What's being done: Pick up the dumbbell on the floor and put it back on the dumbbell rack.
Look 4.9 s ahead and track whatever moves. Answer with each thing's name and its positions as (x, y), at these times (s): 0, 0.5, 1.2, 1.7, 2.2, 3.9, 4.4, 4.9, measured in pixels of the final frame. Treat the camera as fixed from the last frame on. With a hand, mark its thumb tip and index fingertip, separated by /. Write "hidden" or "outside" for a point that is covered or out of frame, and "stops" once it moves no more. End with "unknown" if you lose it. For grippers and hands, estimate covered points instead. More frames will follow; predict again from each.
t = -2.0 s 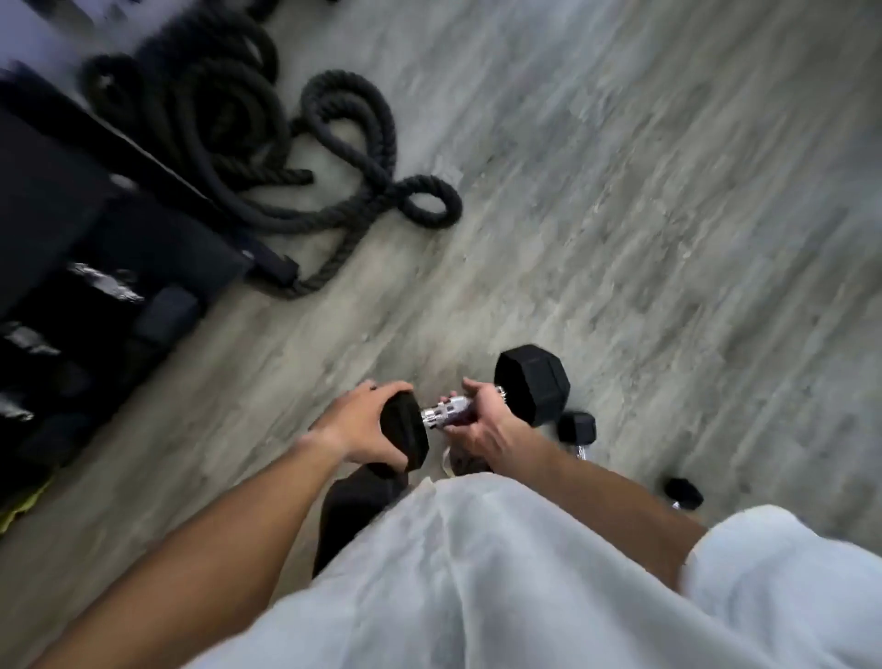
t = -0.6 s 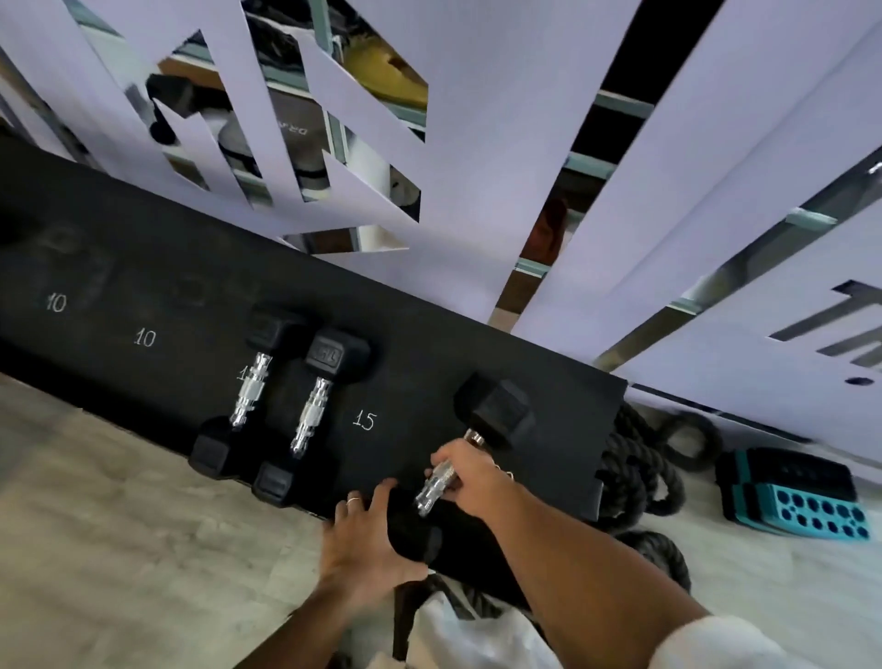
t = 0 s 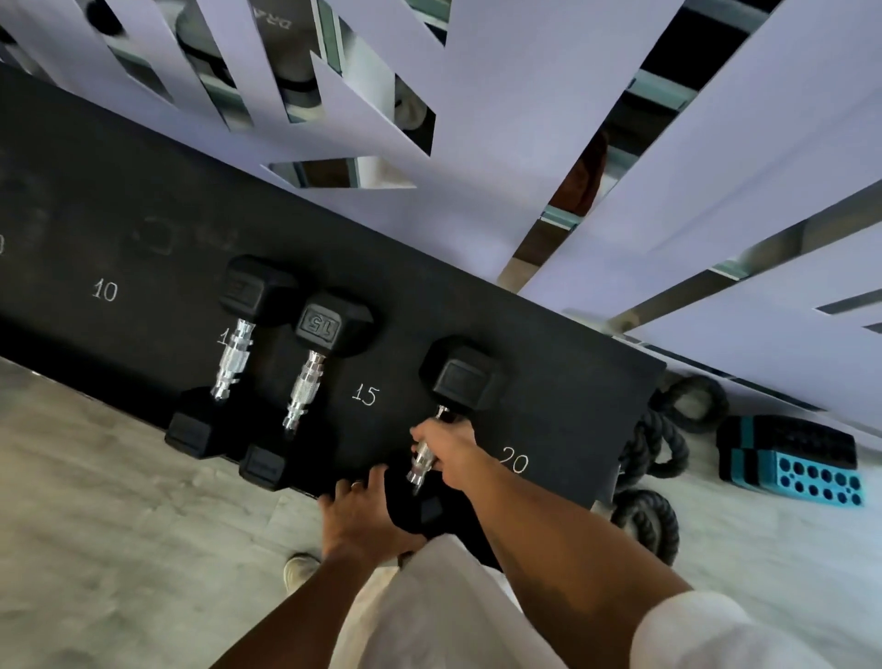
left hand: (427, 531)/(385, 473) (389, 551)/(373, 478) outside outside outside outside outside outside
right hand: (414, 432)/(421, 425) (436, 488)/(438, 473) outside outside outside outside unknown

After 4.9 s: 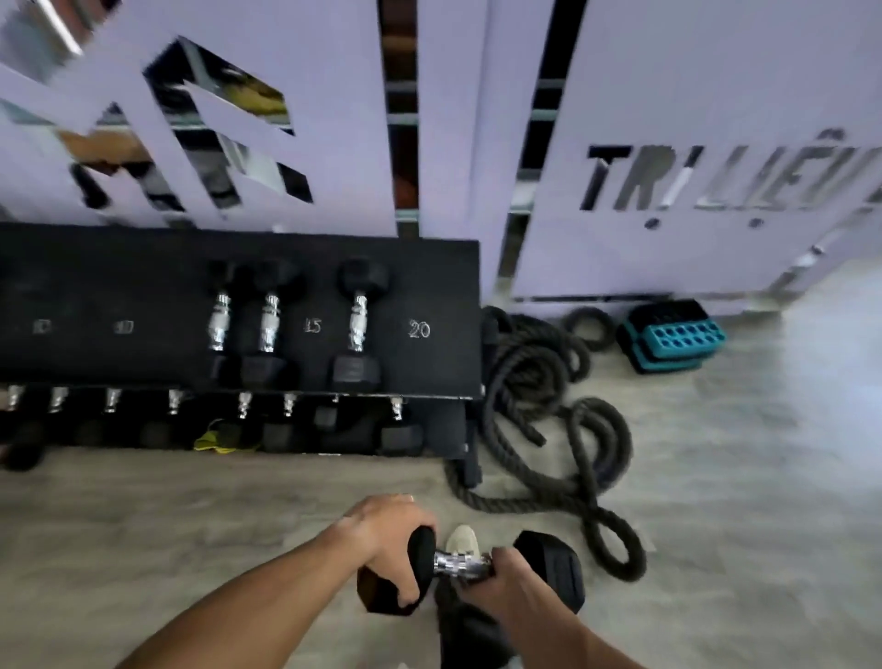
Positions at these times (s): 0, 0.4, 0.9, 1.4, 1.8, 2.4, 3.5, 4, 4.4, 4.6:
large black hex dumbbell: (469, 566) (427, 413) (425, 317) (421, 335) (416, 338) (416, 333) hidden hidden hidden hidden
left hand: (409, 603)/(427, 545) (389, 446)/(390, 411) (432, 349)/(409, 335) (434, 362)/(408, 351) (432, 364)/(405, 358) (412, 368)/(402, 356) outside outside unknown
right hand: (476, 561)/(463, 553) (427, 402)/(414, 402) (418, 301)/(417, 308) (413, 319)/(412, 319) (404, 321)/(410, 328) (443, 367)/(438, 367) outside outside unknown

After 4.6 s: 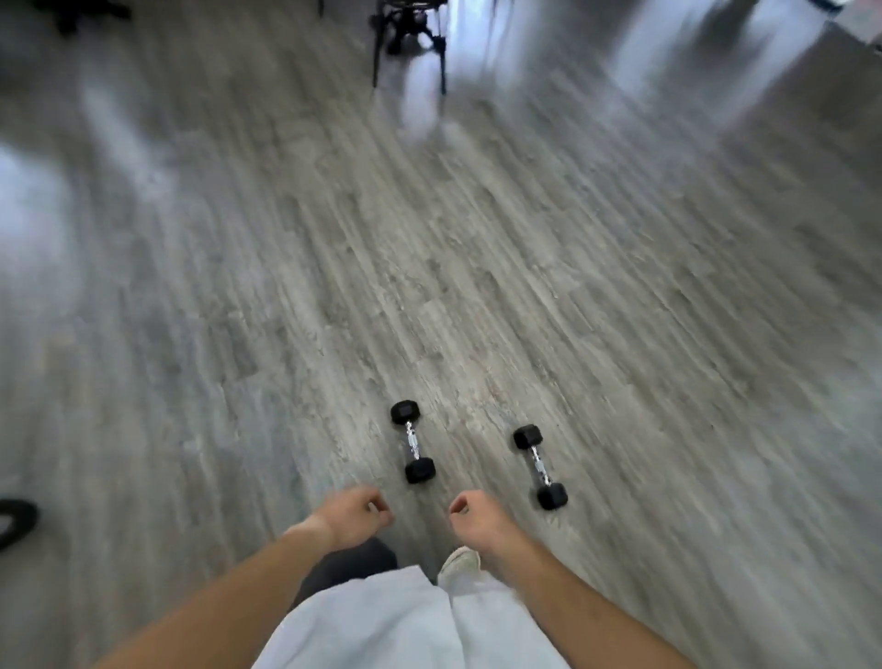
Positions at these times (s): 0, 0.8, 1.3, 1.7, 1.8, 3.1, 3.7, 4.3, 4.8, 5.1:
medium black hex dumbbell: (412, 441) (412, 441) (413, 440) (416, 418) (412, 406) outside outside hidden hidden hidden
left hand: (390, 517)/(385, 520) (419, 455)/(414, 453) (420, 457)/(415, 465) (428, 446)/(399, 449) (423, 434)/(388, 434) outside unknown
right hand: (457, 518)/(447, 521) (423, 434)/(418, 438) (404, 432)/(410, 438) (407, 407)/(408, 414) (403, 392)/(404, 400) outside outside unknown

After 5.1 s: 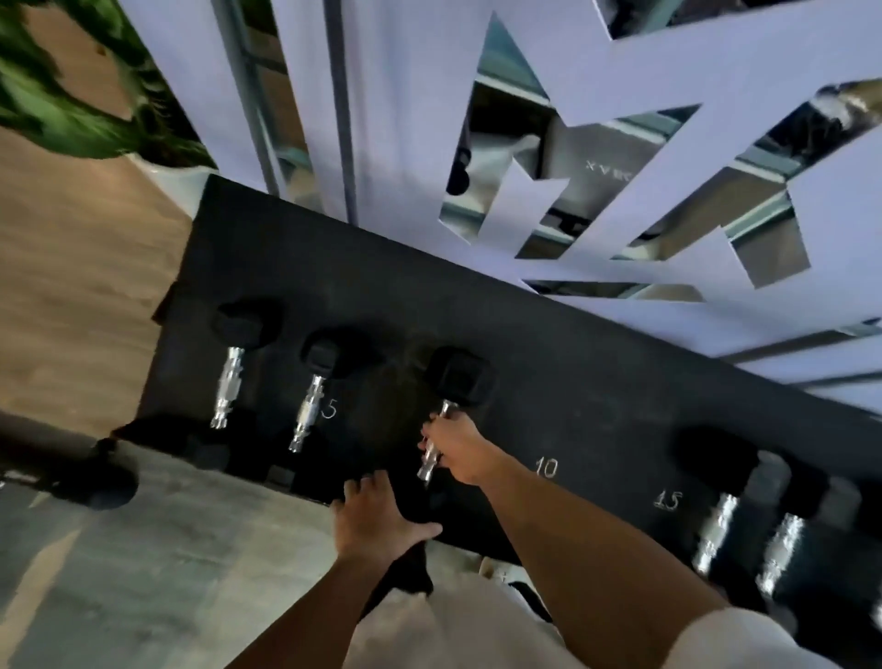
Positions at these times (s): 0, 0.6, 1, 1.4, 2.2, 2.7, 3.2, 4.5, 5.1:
left hand: (440, 524)/(380, 473) (438, 540)/(406, 514) outside outside outside outside unknown
right hand: (429, 428)/(427, 424) (475, 527)/(463, 514) outside outside outside unknown

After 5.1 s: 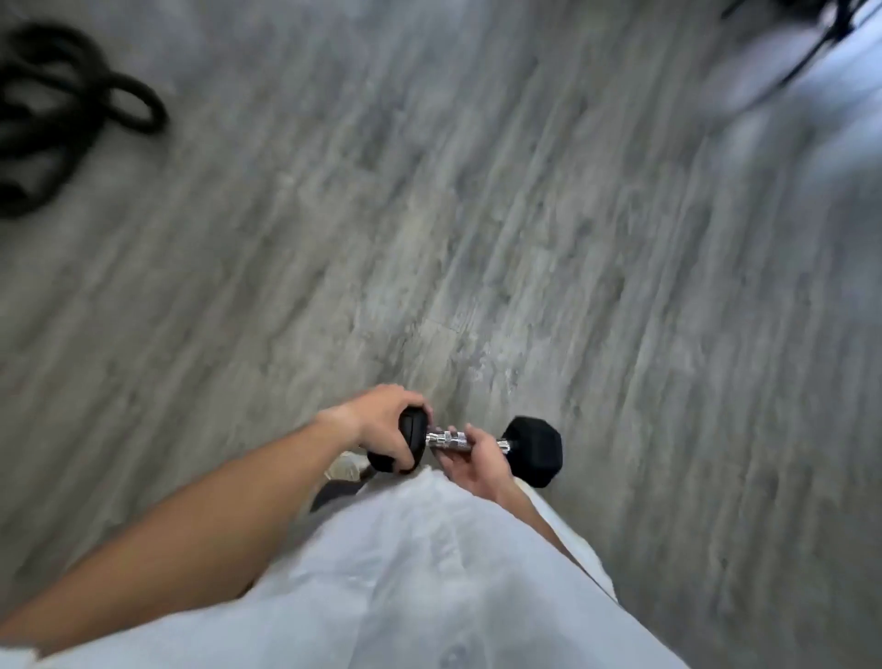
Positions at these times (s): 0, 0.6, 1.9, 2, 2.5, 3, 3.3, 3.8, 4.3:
medium black hex dumbbell: (464, 443) (89, 288) outside outside outside outside outside outside outside
left hand: (405, 466)/(426, 429) outside outside outside outside outside outside outside outside
right hand: (460, 427)/(453, 431) (50, 281)/(50, 282) outside outside outside outside outside outside outside

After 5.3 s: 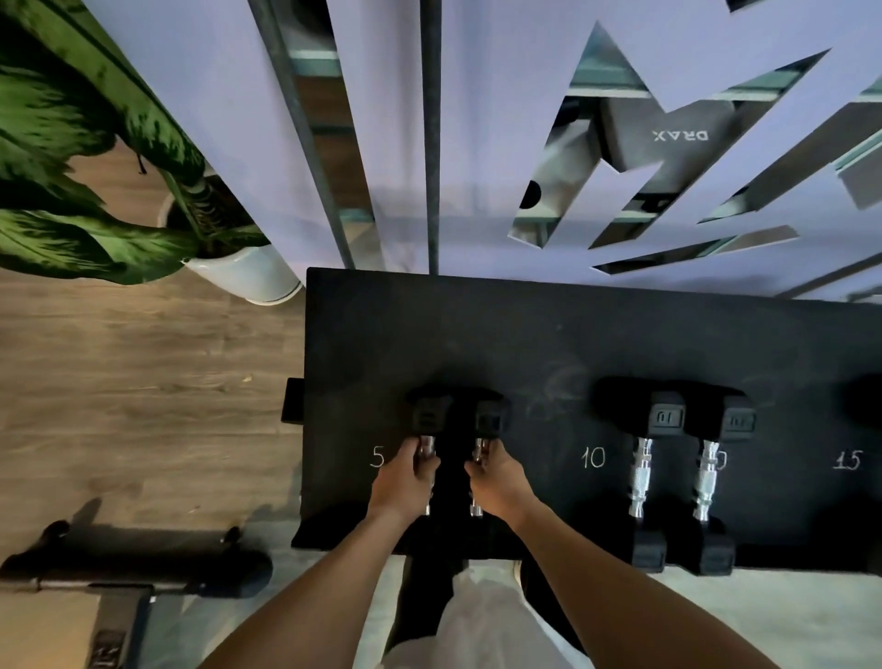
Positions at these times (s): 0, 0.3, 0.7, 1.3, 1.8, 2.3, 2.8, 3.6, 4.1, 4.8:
small black hex dumbbell: (425, 475) (426, 474) (426, 480) (427, 478) (425, 472) (420, 471) (447, 491) outside hidden hidden
left hand: (435, 455)/(432, 449) (438, 457)/(433, 448) (438, 460)/(443, 446) (436, 449)/(419, 472) (421, 441)/(425, 442) (422, 442)/(426, 442) (467, 482)/(451, 506) outside outside outside
right hand: (471, 462)/(480, 452) (474, 464)/(482, 453) (473, 464)/(481, 454) (473, 466)/(480, 457) (458, 461)/(470, 448) (459, 465)/(471, 452) (525, 500)/(517, 494) outside outside outside

